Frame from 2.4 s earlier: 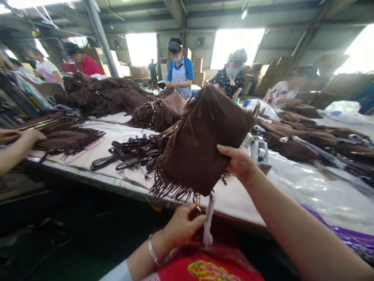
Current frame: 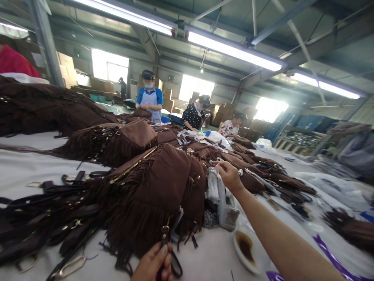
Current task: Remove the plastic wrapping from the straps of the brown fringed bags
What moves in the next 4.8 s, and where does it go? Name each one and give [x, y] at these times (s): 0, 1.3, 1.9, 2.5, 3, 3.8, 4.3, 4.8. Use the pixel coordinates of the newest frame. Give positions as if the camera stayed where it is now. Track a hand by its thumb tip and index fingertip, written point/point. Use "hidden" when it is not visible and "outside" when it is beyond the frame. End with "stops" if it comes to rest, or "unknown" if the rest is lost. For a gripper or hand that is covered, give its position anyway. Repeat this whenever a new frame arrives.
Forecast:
brown fringed bag with strap: hidden [160, 201] [156, 210] [161, 202] [161, 196] [156, 197] [156, 196] [159, 195]
right hand: [217, 166]/[215, 167] outside outside outside outside [175, 241]/[173, 238] [177, 254]/[174, 259] [177, 252]/[175, 259]

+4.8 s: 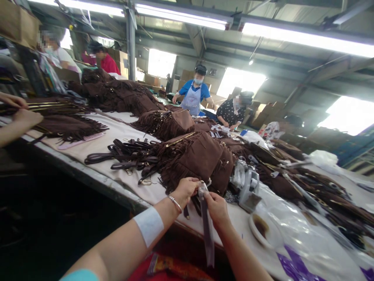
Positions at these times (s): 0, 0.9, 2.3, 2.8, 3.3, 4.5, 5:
long clear plastic sleeve: [207, 226] [197, 216] [187, 225] [180, 224] [189, 202] [182, 231] [186, 221]
left hand: [205, 181]/[201, 181] [198, 180]/[196, 178] [200, 200]/[199, 209] [197, 195]/[194, 203] [194, 199]/[193, 208] [194, 199]/[194, 206] [196, 198]/[194, 204]
right hand: [205, 191]/[202, 197] [200, 187]/[201, 193] [197, 179]/[200, 183] [206, 188]/[206, 189] [194, 197]/[193, 202] [247, 188]/[247, 182] [255, 189]/[256, 191]

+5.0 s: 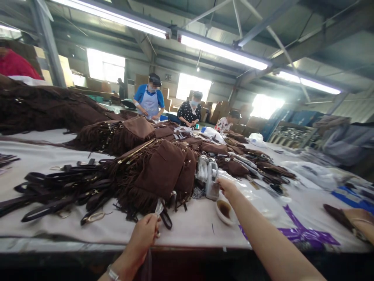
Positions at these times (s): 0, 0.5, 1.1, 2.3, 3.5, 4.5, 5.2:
brown fringed bag with strap: [159, 172] [160, 170] [157, 174] [158, 174] [159, 177] [155, 179] [159, 178]
long clear plastic sleeve: [151, 246] [149, 250] [154, 217] [152, 220] outside [155, 277] [167, 271]
left hand: [160, 213]/[160, 220] [160, 213]/[161, 222] [152, 224]/[155, 231] [149, 230]/[153, 223] [154, 231]/[152, 235] [152, 223]/[155, 224] [161, 233]/[160, 237]
right hand: [215, 180]/[216, 181] [217, 192]/[216, 194] [160, 224]/[165, 236] [153, 221]/[157, 226] [154, 234]/[157, 237] [159, 236]/[160, 238] [165, 232]/[162, 237]

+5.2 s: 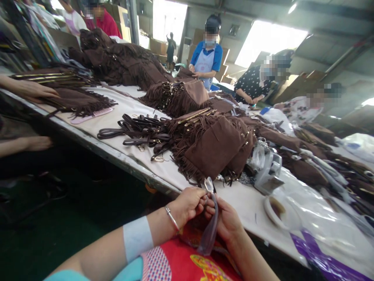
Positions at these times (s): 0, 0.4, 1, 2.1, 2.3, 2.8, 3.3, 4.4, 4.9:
brown fringed bag with strap: [215, 146] [214, 148] [213, 150] [212, 148] [212, 149] [214, 150] [216, 152] hidden [261, 56]
long clear plastic sleeve: [211, 222] [210, 224] [204, 219] [214, 225] [216, 227] [214, 227] [212, 226] hidden hidden
left hand: [208, 193]/[207, 195] [207, 196]/[205, 200] [204, 193]/[203, 197] [201, 193]/[202, 197] [201, 194]/[202, 201] [203, 193]/[205, 197] [213, 191]/[213, 197] unknown
right hand: [212, 194]/[209, 197] [211, 195]/[209, 201] [201, 182]/[205, 193] [205, 196]/[207, 203] [206, 198]/[208, 206] [208, 198]/[205, 202] [204, 204]/[204, 215] unknown

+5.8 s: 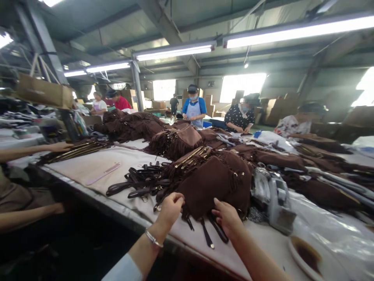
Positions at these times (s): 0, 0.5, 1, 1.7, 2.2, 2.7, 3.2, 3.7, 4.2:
brown fringed bag with zipper: [205, 187] [208, 191] [211, 189] [213, 187] [213, 188] [211, 187] [213, 187] [210, 186] [209, 187]
left hand: [185, 197]/[184, 197] [209, 219]/[216, 228] [227, 240]/[227, 233] [218, 212]/[221, 214] [219, 224]/[221, 227] [218, 228]/[221, 231] [223, 229]/[225, 229] [216, 226]/[218, 224] [214, 226]/[217, 223]
right hand: [213, 199]/[216, 202] [222, 181]/[221, 181] [224, 183]/[226, 191] [229, 232]/[220, 232] [214, 240]/[212, 230] [216, 237]/[214, 240] [220, 233]/[218, 240] [246, 241]/[243, 246] [311, 254]/[312, 259]

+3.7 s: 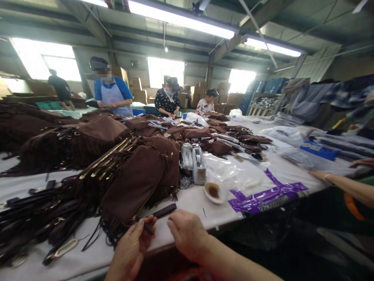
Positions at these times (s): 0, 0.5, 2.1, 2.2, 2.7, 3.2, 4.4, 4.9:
brown fringed bag with zipper: [133, 186] [133, 187] [123, 197] [125, 197] [125, 197] [127, 195] [126, 194] [127, 198]
short clear plastic sleeve: hidden hidden [148, 248] [148, 251] [152, 247] [147, 260] [155, 279] [154, 274]
left hand: [146, 224]/[149, 220] [146, 225]/[149, 219] [138, 238]/[141, 243] [139, 238]/[143, 243] [141, 240]/[144, 246] [145, 238]/[149, 244] [138, 232]/[144, 233] [140, 242]/[144, 247]
right hand: [171, 221]/[169, 226] [213, 195]/[213, 197] unknown

